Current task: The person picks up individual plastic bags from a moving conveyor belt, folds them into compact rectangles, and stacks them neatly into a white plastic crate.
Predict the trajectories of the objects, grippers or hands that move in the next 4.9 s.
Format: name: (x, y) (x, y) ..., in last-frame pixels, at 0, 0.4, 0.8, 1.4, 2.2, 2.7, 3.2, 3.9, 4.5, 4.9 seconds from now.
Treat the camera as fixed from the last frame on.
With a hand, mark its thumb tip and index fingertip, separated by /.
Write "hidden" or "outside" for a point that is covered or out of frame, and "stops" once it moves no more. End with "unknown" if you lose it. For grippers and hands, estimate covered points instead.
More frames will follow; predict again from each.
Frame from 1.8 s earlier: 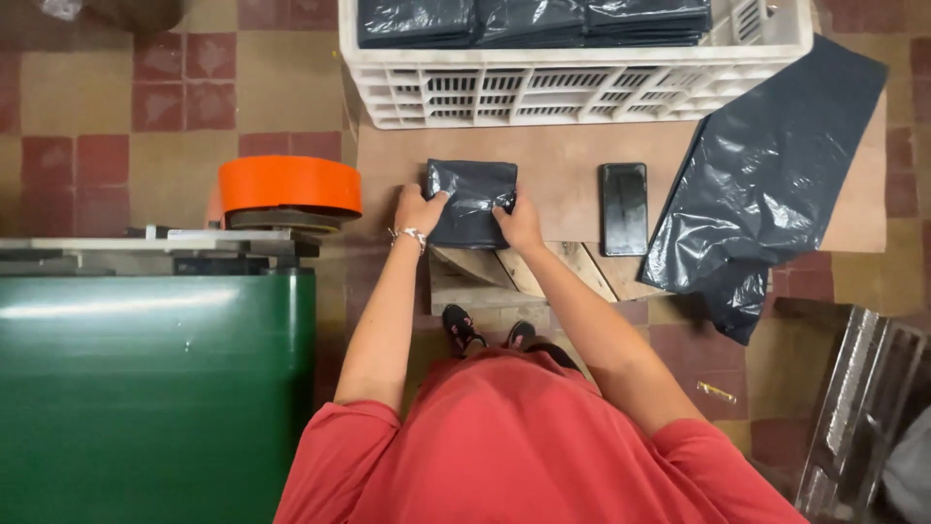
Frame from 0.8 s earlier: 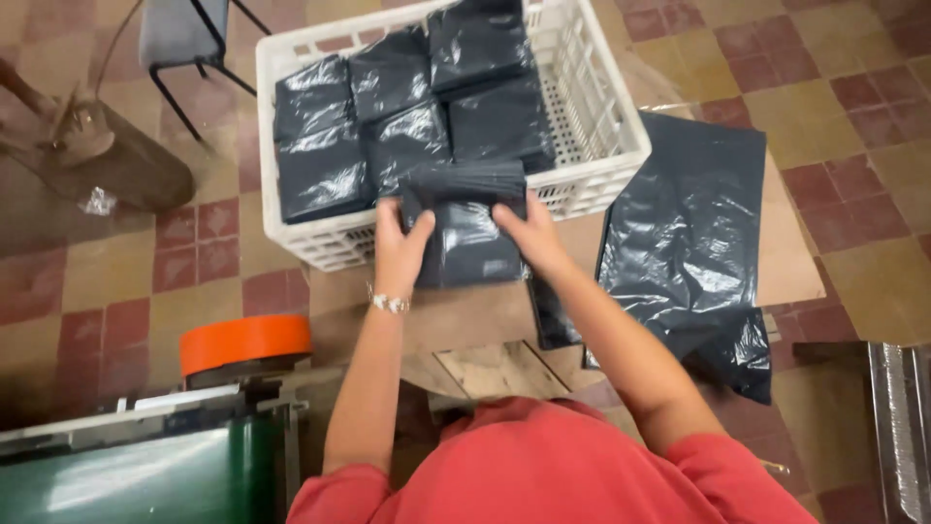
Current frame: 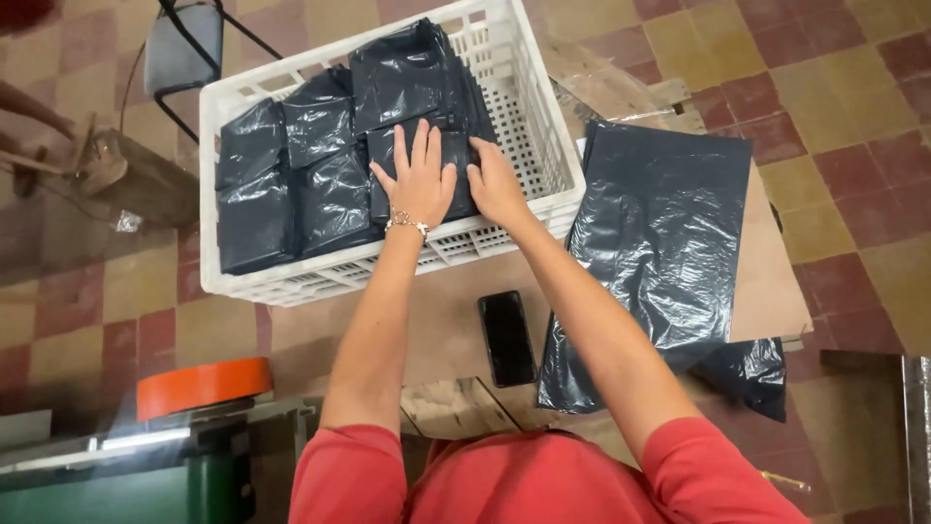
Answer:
left hand: (450, 169)/(437, 132) (448, 263)/(422, 226) outside outside outside outside outside outside outside outside
right hand: (473, 161)/(472, 136) (453, 323)/(450, 304) (413, 519)/(406, 514) outside outside outside outside outside outside outside

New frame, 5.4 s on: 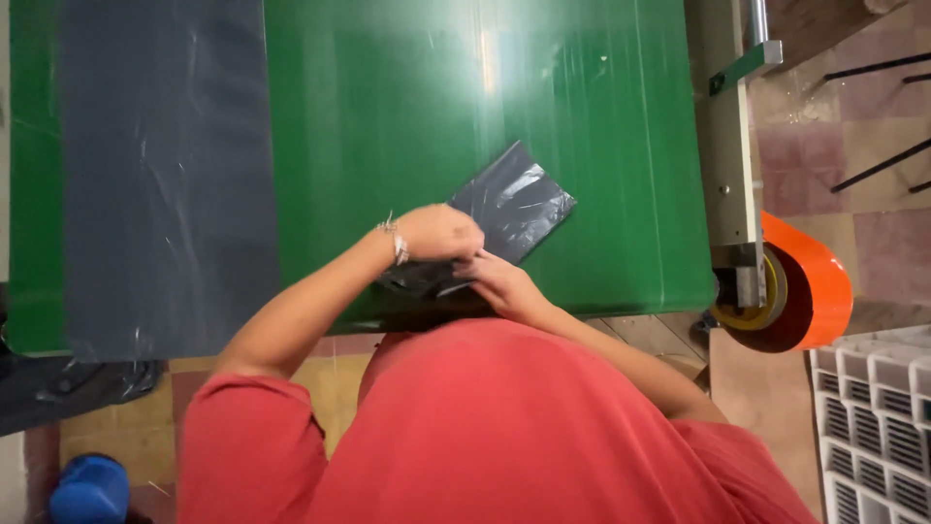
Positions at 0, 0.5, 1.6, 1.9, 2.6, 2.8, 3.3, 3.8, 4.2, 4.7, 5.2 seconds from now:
black plastic bag: (492, 221) (519, 205) (510, 212) stops
black plastic bag: (170, 167) (170, 167) (188, 171) (200, 129) (257, 108) (253, 103) (215, 137) (208, 132) (228, 222) (263, 184) (400, 215)
left hand: (484, 249)/(482, 248) (488, 184)/(469, 189) (99, 343)/(92, 326) outside outside (92, 13)/(84, 22) (17, 89)/(36, 86) (85, 174)/(81, 181) (155, 215)/(160, 232) (187, 174)/(160, 164) (330, 208)/(317, 186)
right hand: (466, 282)/(455, 271) (551, 234)/(549, 235) (221, 359)/(219, 324) (219, 155)/(229, 154) (244, 13)/outside (245, 14)/outside (222, 156)/(199, 144) (176, 185)/(138, 149) (188, 278)/(168, 272) (251, 196)/(251, 195) (418, 245)/(449, 217)

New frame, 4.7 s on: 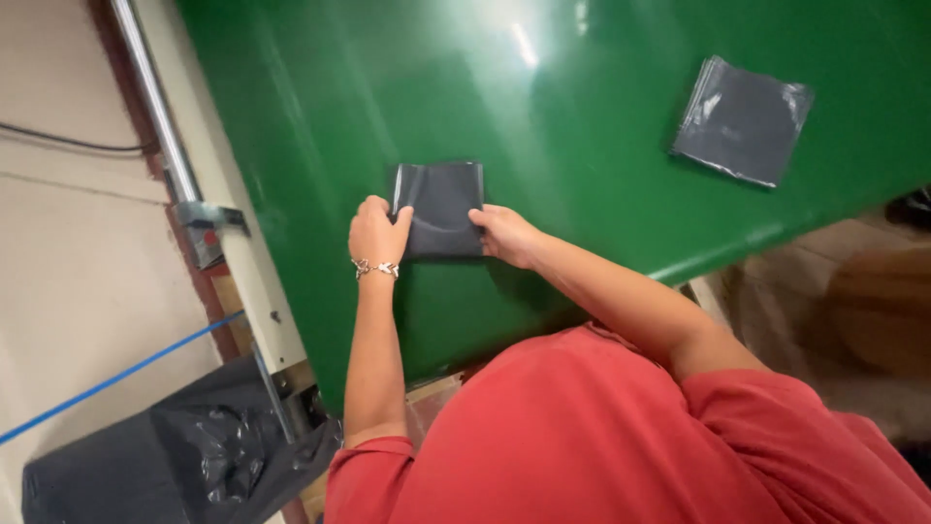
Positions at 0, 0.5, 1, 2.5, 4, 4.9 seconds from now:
black plastic bag: (439, 210) (631, 176) (725, 121) outside outside outside
left hand: (411, 213)/(387, 213) (617, 170)/(603, 152) (708, 101)/(699, 77) outside outside outside
right hand: (466, 213)/(460, 214) (675, 187)/(703, 145) (789, 129)/(836, 83) outside outside outside

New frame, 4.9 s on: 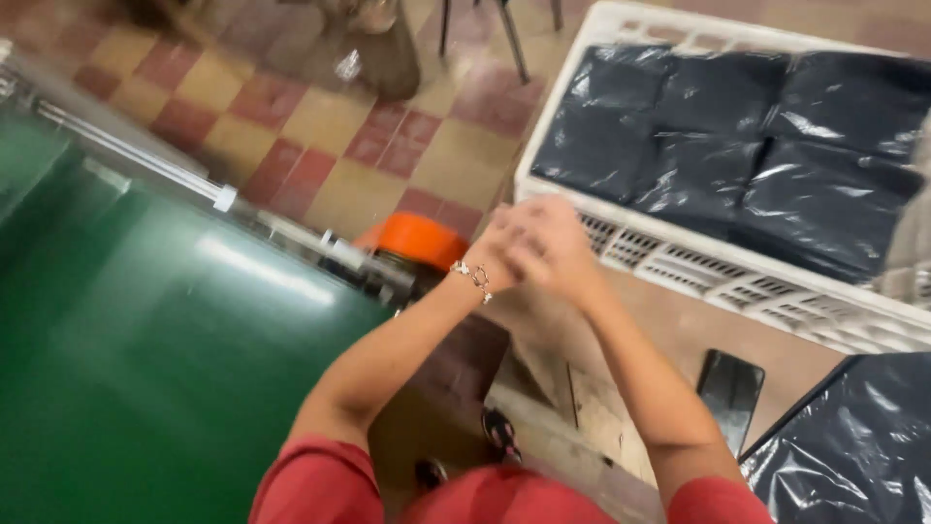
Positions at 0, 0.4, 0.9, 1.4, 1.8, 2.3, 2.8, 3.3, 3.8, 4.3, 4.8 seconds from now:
black plastic bag: hidden hidden hidden hidden hidden hidden (1, 493) (181, 444) (204, 441) (161, 455) (144, 431)
left hand: (545, 252)/(541, 241) (388, 329)/(383, 329) (177, 438)/(193, 434) outside outside outside outside outside/(222, 496) outside/(244, 508) outside (47, 468)/(78, 454)
right hand: (501, 248)/(502, 234) (332, 406)/(332, 402) outside outside outside outside outside (294, 403)/(304, 364) (321, 400)/(349, 379) (288, 395)/(283, 387) (162, 315)/(162, 346)

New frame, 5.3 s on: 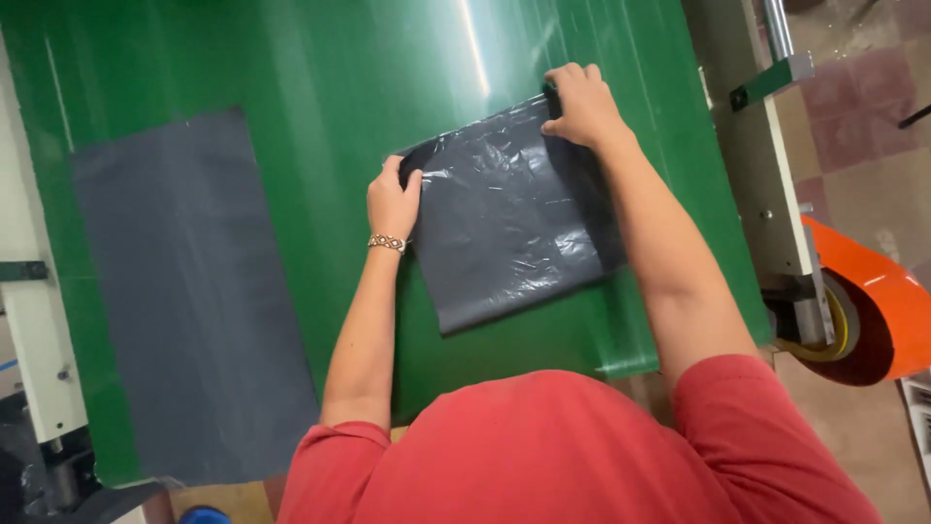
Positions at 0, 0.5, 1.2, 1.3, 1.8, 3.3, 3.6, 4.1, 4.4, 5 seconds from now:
black plastic bag: (509, 215) (502, 226) (511, 264) (524, 260) (516, 268) (555, 269) stops
black plastic bag: (193, 298) (193, 298) (193, 298) (193, 298) (193, 298) (193, 298) (194, 318) (200, 256) (239, 196) (236, 196)
left hand: (416, 171)/(408, 165) (420, 204)/(478, 208) (431, 267)/(408, 243) (501, 266)/(490, 228) (479, 340)/(452, 284) (416, 439)/(369, 389) (228, 469)/(197, 458) (29, 329)/(21, 322) (46, 155)/(43, 151) (104, 190)/(132, 194)
right hand: (543, 131)/(549, 77) (547, 149)/(543, 125) (578, 287)/(573, 266) (507, 280)/(502, 239) (568, 237)/(602, 189) (429, 410)/(401, 397) (289, 481)/(242, 483) (220, 285)/(218, 274) (195, 134)/(206, 122) (228, 134)/(240, 109)

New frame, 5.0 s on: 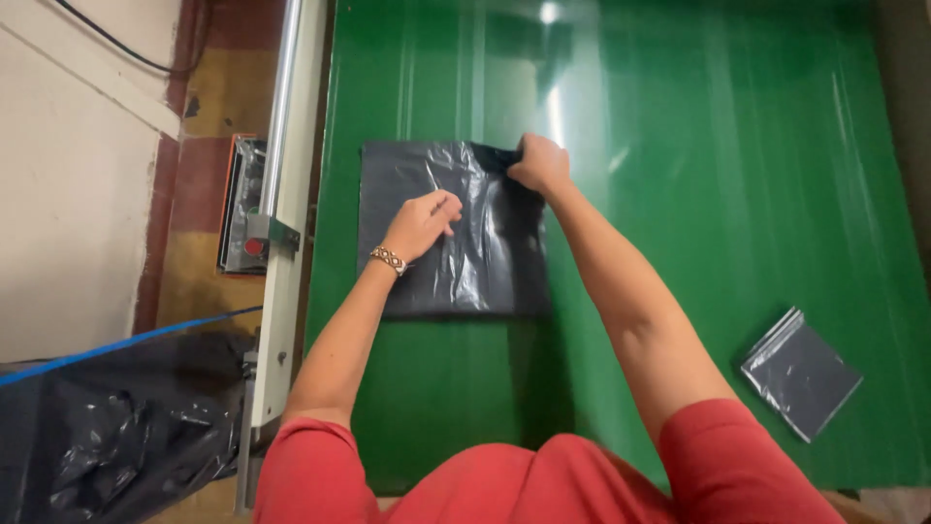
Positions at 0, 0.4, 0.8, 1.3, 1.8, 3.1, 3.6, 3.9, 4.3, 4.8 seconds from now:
black plastic bag: (454, 227) (435, 261) (438, 267) (443, 266) (483, 328) (718, 350) (746, 343) (743, 341) (738, 338) (831, 515)
left hand: (453, 201)/(455, 209) (314, 208)/(379, 221) (378, 280)/(343, 251) (387, 329)/(390, 310) (476, 429)/(470, 417) (786, 375)/(771, 357) (795, 351)/(780, 339) (799, 346)/(788, 334) (783, 340)/(779, 320) outside
right hand: (508, 176)/(523, 158) (525, 274)/(526, 261) (529, 314)/(521, 316) (456, 342)/(439, 317) (457, 419)/(444, 395) (801, 427)/(845, 410) (827, 412)/(879, 397) (834, 410)/(885, 395) (829, 423)/(915, 417) outside

